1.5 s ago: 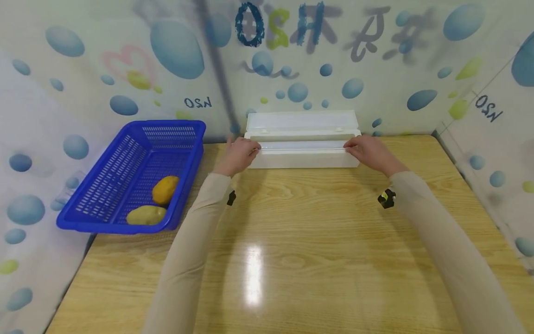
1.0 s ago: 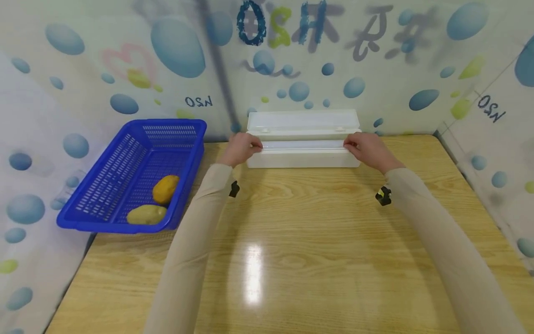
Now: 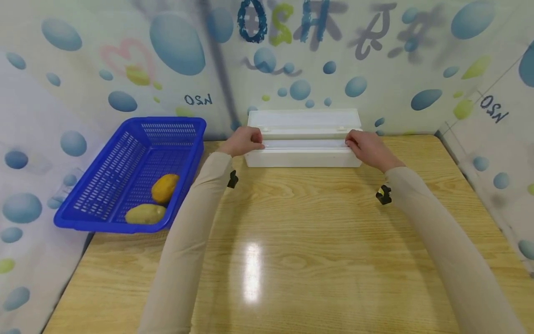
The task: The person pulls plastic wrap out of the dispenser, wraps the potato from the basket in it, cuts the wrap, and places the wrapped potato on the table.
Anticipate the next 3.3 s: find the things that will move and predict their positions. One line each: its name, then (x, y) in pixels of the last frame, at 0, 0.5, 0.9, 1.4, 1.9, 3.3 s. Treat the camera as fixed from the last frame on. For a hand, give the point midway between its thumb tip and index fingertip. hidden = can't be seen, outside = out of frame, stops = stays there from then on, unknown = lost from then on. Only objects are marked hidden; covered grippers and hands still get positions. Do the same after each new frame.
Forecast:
clear plastic wrap sheet: (305, 145) (304, 143) (304, 140) (304, 134) (305, 125) (308, 88)
left hand: (258, 146) (256, 142) (254, 136) (250, 124) (249, 108) (231, 21)
right hand: (343, 144) (343, 140) (344, 135) (347, 122) (352, 109) (380, 27)

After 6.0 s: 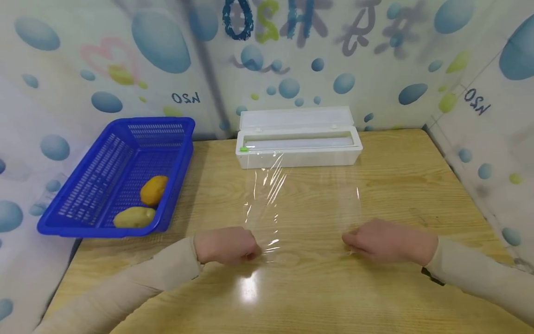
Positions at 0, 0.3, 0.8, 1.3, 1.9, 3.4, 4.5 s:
orange-yellow potato: (154, 190) (154, 190) (154, 190) (154, 190) (154, 190) (154, 190) (163, 158)
left hand: (240, 257) (244, 263) (244, 267) (241, 259) (224, 229) (153, 184) (162, 156)

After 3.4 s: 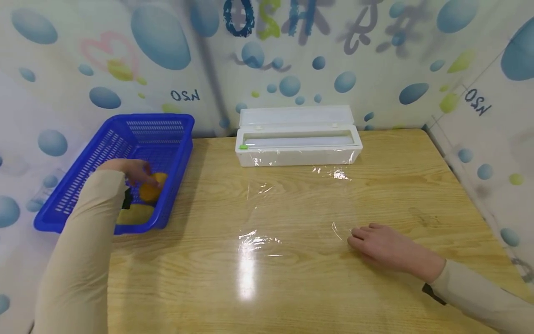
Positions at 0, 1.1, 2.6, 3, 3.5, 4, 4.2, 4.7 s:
orange-yellow potato: (153, 187) (162, 155) (300, 202) (301, 208) stops
clear plastic wrap sheet: (296, 205) (297, 205) (299, 204) (299, 204) (298, 204) (298, 204) (298, 203) (303, 196)
left hand: (151, 181) (161, 153) (296, 203) (300, 209) (300, 213) (303, 207) (299, 202) (276, 242)
right hand: (353, 249) (351, 250) (350, 251) (351, 250) (350, 250) (349, 249) (353, 245) (359, 232)

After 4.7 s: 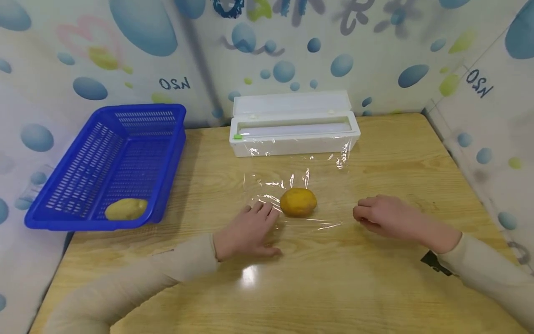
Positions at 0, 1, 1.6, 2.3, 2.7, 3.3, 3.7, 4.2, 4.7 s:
orange-yellow potato: (298, 202) (298, 202) (298, 202) (298, 202) (298, 202) (298, 202) (299, 194) (299, 189) (298, 188)
clear plastic wrap sheet: (300, 187) (298, 187) (298, 184) (298, 182) (298, 181) (297, 180) stops
left hand: (273, 234) (242, 238) (237, 230) (238, 201) (240, 195) (240, 191) (244, 193) (249, 193) (250, 197)
right hand: (357, 223) (360, 218) (358, 214) (354, 194) (350, 186) (344, 183) (341, 187) stops

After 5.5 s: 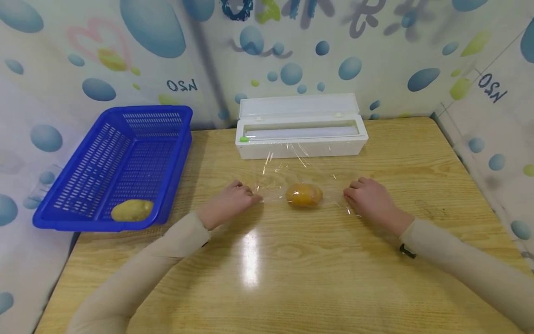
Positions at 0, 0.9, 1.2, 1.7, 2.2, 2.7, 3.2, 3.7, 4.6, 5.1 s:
orange-yellow potato: (304, 195) (304, 195) (304, 195) (302, 197) (304, 197) (303, 196) (303, 197) (302, 194) (302, 184) (304, 180)
clear plastic wrap sheet: (303, 183) (302, 182) (302, 182) (303, 183) (302, 184) (303, 184) (302, 184) (302, 182) (301, 176) (302, 172)
left hand: (250, 201) (262, 205) (265, 205) (269, 205) (270, 209) (281, 201) (285, 202) (288, 199) (280, 193) (295, 179)
right hand: (341, 196) (331, 210) (328, 199) (329, 200) (326, 198) (315, 198) (306, 200) (306, 197) (306, 185) (303, 179)

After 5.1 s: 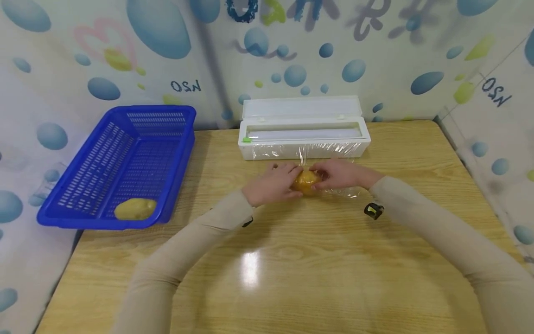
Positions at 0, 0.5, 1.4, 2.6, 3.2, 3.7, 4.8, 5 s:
clear plastic wrap sheet: (305, 173) (305, 171) (300, 170) (274, 177) stops
left hand: (298, 181) (295, 175) (289, 171) (244, 141) (244, 143) stops
right hand: (306, 180) (306, 176) (305, 171) (312, 155) (277, 150) (244, 142) (249, 142) (250, 143)

